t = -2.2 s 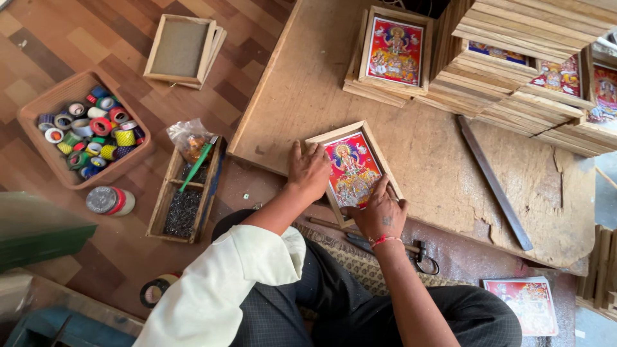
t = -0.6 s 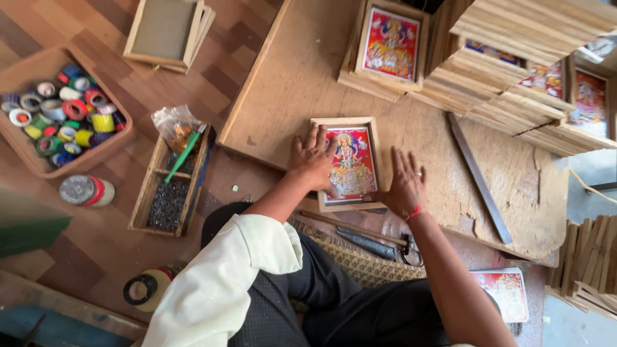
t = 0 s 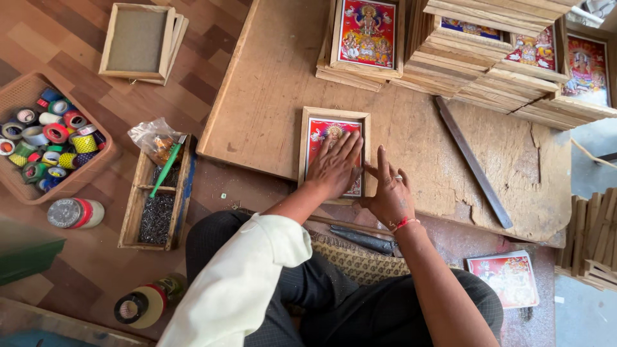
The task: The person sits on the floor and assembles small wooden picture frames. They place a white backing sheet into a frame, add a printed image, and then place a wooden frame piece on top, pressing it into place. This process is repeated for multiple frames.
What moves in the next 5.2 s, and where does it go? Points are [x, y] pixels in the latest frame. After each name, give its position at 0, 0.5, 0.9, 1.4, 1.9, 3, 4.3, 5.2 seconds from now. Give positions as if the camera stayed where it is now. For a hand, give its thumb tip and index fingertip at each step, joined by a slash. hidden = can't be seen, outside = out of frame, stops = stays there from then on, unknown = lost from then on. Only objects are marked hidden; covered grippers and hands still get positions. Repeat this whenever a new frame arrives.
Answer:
wooden frame with red deity picture: [334, 154] [333, 154] [332, 154] [332, 153] [355, 26] [364, 35] stops
wooden frame with grey backing board: [137, 40] [137, 40] [137, 40] [137, 40] [137, 40] [135, 14] [343, 156] [343, 162]
red deity print with white back: [503, 280] [503, 280] [503, 280] [503, 280] [503, 280] hidden [515, 289] [511, 286]
left hand: [362, 168]/[359, 133] [355, 166]/[358, 135] [361, 149]/[358, 120] [322, 197]/[329, 190] [355, 68]/[358, 66] [135, 44]/[136, 27] [323, 210]/[349, 183] [329, 224]/[349, 184]
right hand: [356, 206]/[387, 146] [354, 205]/[381, 145] [353, 205]/[377, 148] [360, 182]/[391, 136] [414, 153]/[425, 137] [407, 151]/[425, 136] [497, 269]/[542, 265] [468, 288]/[509, 274]

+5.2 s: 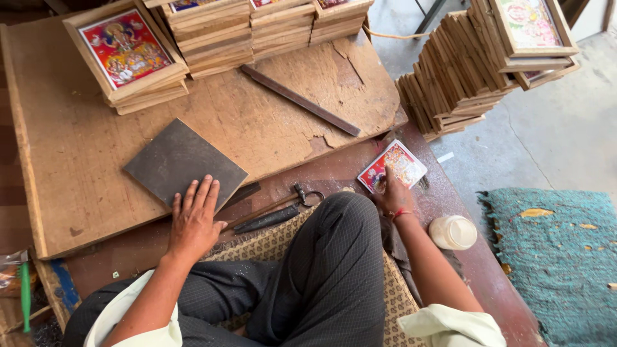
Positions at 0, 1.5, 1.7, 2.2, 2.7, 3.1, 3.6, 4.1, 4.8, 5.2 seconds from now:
red deity print with white back: [392, 170] [434, 144] [443, 164] [428, 150] [214, 130] [179, 172] [190, 168] [190, 170] [180, 171] [179, 173]
left hand: [225, 225]/[215, 181] [402, 154]/[396, 152] [401, 157]/[396, 156] [386, 147]/[382, 146] [195, 153]/[190, 153] [164, 185]/[157, 186] [201, 197]/[179, 175] [205, 193]/[178, 170] [207, 192]/[175, 170] [201, 194]/[174, 174]
right hand: [371, 193]/[389, 161] [451, 174]/[490, 143] [447, 184]/[487, 157] [463, 191]/[504, 165] [444, 254]/[456, 231] [431, 249]/[450, 228] [438, 238]/[452, 220] [430, 163]/[437, 144] [211, 172]/[205, 160] [206, 153]/[202, 138]

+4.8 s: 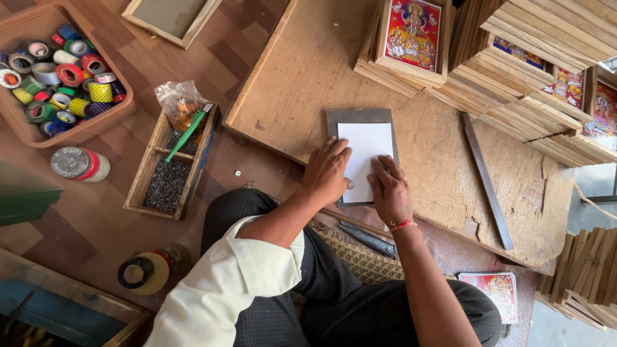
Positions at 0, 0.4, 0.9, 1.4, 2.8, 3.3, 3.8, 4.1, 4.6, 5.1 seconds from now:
left hand: [352, 184]/[348, 148] [348, 183]/[345, 151] [349, 185]/[344, 151] [351, 184]/[346, 152] [349, 186]/[347, 146] [337, 170]/[347, 144] [347, 181]/[343, 143] stops
right hand: [371, 175]/[374, 161] [386, 160]/[389, 145] [383, 135]/[385, 120] [375, 142]/[371, 131] [387, 170]/[382, 158] [350, 181]/[347, 161] [355, 204]/[354, 190] [368, 209]/[369, 194] [399, 204]/[398, 192] [396, 184]/[396, 170]

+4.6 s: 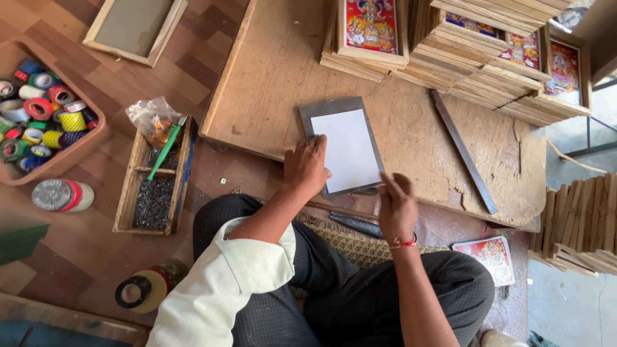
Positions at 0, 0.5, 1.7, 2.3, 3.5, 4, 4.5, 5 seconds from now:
wooden frame with grey backing board: [342, 147] [342, 147] [340, 146] [328, 145] [343, 148] stops
red deity print with white back: [346, 150] [345, 149] [364, 149] [458, 136] [346, 148] stops
left hand: [329, 173]/[322, 139] [327, 172]/[322, 136] [317, 158]/[303, 154] [351, 180]/[356, 176] [294, 129]/[291, 125] [296, 129]/[293, 124] [305, 138]/[300, 130] [327, 163]/[324, 143]
right hand: [382, 185]/[380, 174] [376, 166]/[375, 153] [380, 177]/[381, 169] [468, 174]/[462, 169] [365, 176]/[367, 184] stops

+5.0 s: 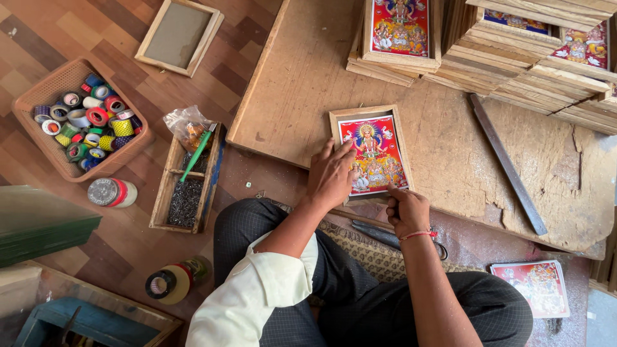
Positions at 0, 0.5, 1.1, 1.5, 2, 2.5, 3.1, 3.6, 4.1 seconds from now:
right hand: [392, 186]/[391, 193] [390, 185]/[388, 194] [391, 186]/[390, 192] [390, 186]/[388, 193] [388, 186]/[385, 194] [387, 186]/[384, 192] [418, 193]/[432, 187] [383, 208]/[411, 175] [382, 206]/[405, 178]

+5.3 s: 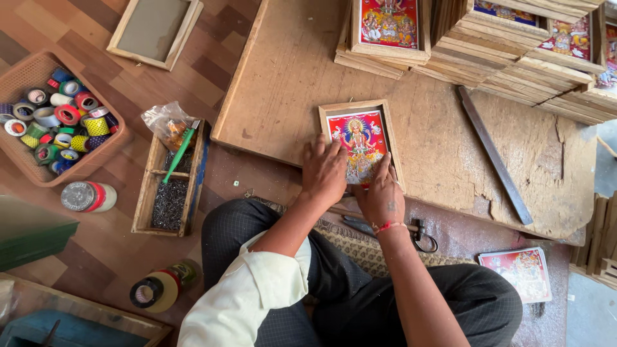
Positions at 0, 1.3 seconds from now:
left hand: [338, 167]/[337, 148] [337, 138]/[336, 135]
right hand: [355, 186]/[391, 153] [347, 160]/[386, 124]

